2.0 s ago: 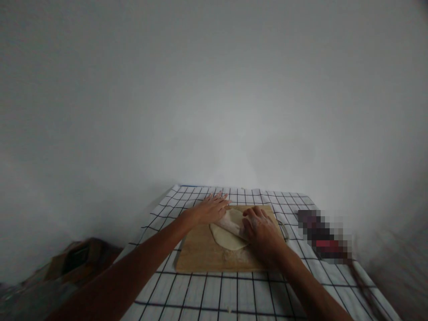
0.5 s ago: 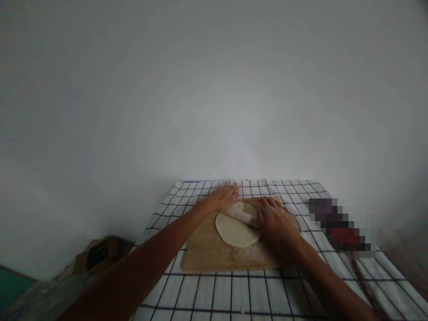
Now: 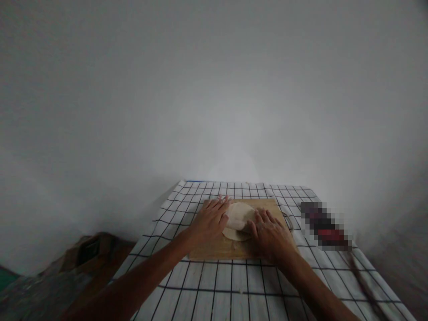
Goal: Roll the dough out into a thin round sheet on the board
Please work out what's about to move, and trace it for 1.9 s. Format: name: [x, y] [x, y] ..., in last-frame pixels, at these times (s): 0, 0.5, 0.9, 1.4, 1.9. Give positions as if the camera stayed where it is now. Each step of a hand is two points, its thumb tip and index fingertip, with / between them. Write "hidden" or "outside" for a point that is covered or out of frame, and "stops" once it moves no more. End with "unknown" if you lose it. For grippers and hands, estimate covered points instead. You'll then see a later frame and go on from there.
wooden rolling pin: [238, 226] [234, 231] [244, 214] [244, 228] [243, 217]
left hand: [225, 216]/[231, 203] [225, 221]/[233, 209] [233, 203]/[236, 196] [233, 220]/[237, 206] [233, 211]/[236, 201]
right hand: [252, 225]/[252, 218] [248, 233]/[252, 219] [253, 195]/[252, 194] [259, 223]/[259, 214] [253, 198]/[253, 200]

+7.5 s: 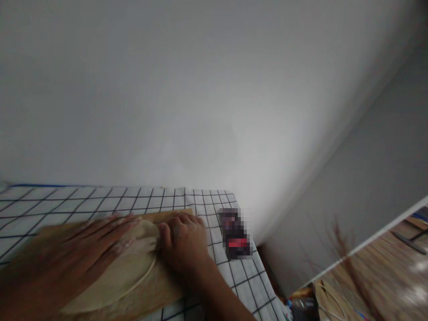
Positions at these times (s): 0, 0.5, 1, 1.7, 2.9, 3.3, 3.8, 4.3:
wooden rolling pin: [136, 244] [139, 239] [133, 265] [142, 248] [145, 242] [142, 229] [142, 242] [101, 313]
right hand: [163, 226]/[167, 229] [164, 226]/[168, 228] [166, 228]/[164, 234] [173, 230]/[169, 224] [164, 208]/[168, 212] [152, 193]/[158, 200] [165, 221]/[165, 216] [143, 303]/[153, 261]

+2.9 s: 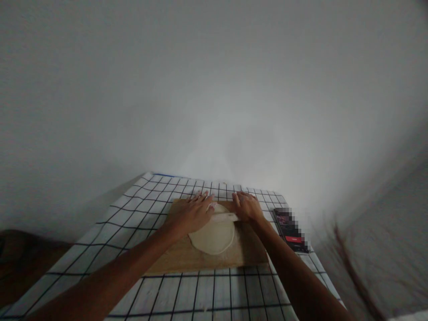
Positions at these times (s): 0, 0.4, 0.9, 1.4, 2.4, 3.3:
wooden rolling pin: [223, 218] [218, 209] [220, 217] [213, 250] [213, 209] [221, 231]
left hand: [210, 209]/[215, 201] [206, 194]/[206, 193] [209, 205]/[210, 196] [198, 248]/[211, 227] [200, 203]/[198, 197] [207, 258]/[214, 230]
right hand: [234, 195]/[233, 199] [222, 184]/[224, 190] [233, 206]/[231, 202] [233, 254]/[234, 230] [214, 187]/[216, 189] [236, 237]/[234, 216]

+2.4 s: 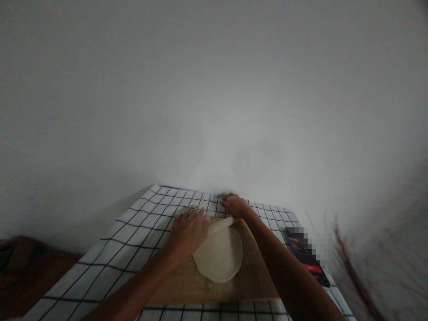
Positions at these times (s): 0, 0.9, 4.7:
wooden rolling pin: [219, 226] [229, 255] [227, 232]
left hand: [206, 219]/[205, 212] [213, 287]/[221, 254] unknown
right hand: [221, 201]/[223, 203] [246, 262]/[243, 236] [245, 234]/[243, 232]

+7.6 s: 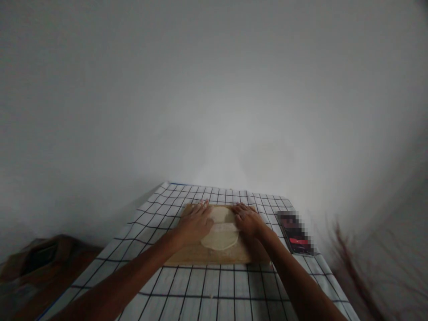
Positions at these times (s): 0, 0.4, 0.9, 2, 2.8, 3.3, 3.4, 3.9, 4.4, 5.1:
wooden rolling pin: [224, 227] [222, 238] [219, 250] [226, 232] [226, 229] [222, 213] [222, 215] [225, 231] [222, 235] [218, 210]
left hand: [211, 221]/[215, 214] [211, 234]/[217, 220] [206, 253]/[217, 233] [216, 223]/[218, 211] [216, 224]/[219, 212] [214, 197]/[209, 202] [214, 199]/[210, 203] [213, 226]/[217, 214] [208, 242]/[219, 224] [209, 194]/[207, 198]
right hand: [238, 218]/[231, 209] [240, 230]/[237, 223] [235, 253]/[237, 236] [241, 220]/[238, 214] [238, 212]/[237, 213] [230, 193]/[232, 196] [230, 198]/[232, 199] [240, 224]/[237, 219] [239, 238]/[238, 220] [227, 191]/[229, 193]

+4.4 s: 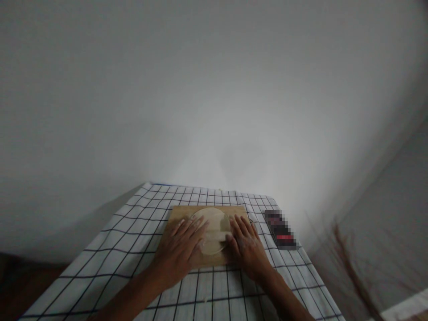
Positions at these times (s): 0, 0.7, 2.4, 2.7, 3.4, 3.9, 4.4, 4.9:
wooden rolling pin: [214, 236] [208, 211] [204, 211] [212, 213] [215, 232] [209, 211] [212, 216] [207, 247]
left hand: [200, 244]/[211, 226] [199, 195]/[196, 200] [193, 206]/[198, 203] [201, 210]/[200, 204] [197, 253]/[209, 231] [198, 206]/[199, 202] [202, 214]/[204, 204] [193, 239]/[200, 227]
right hand: [231, 238]/[230, 221] [216, 192]/[218, 194] [212, 195]/[214, 188] [222, 202]/[221, 201] [233, 246]/[229, 225] [217, 193]/[217, 195] [225, 209]/[223, 210] [223, 265]/[221, 240]

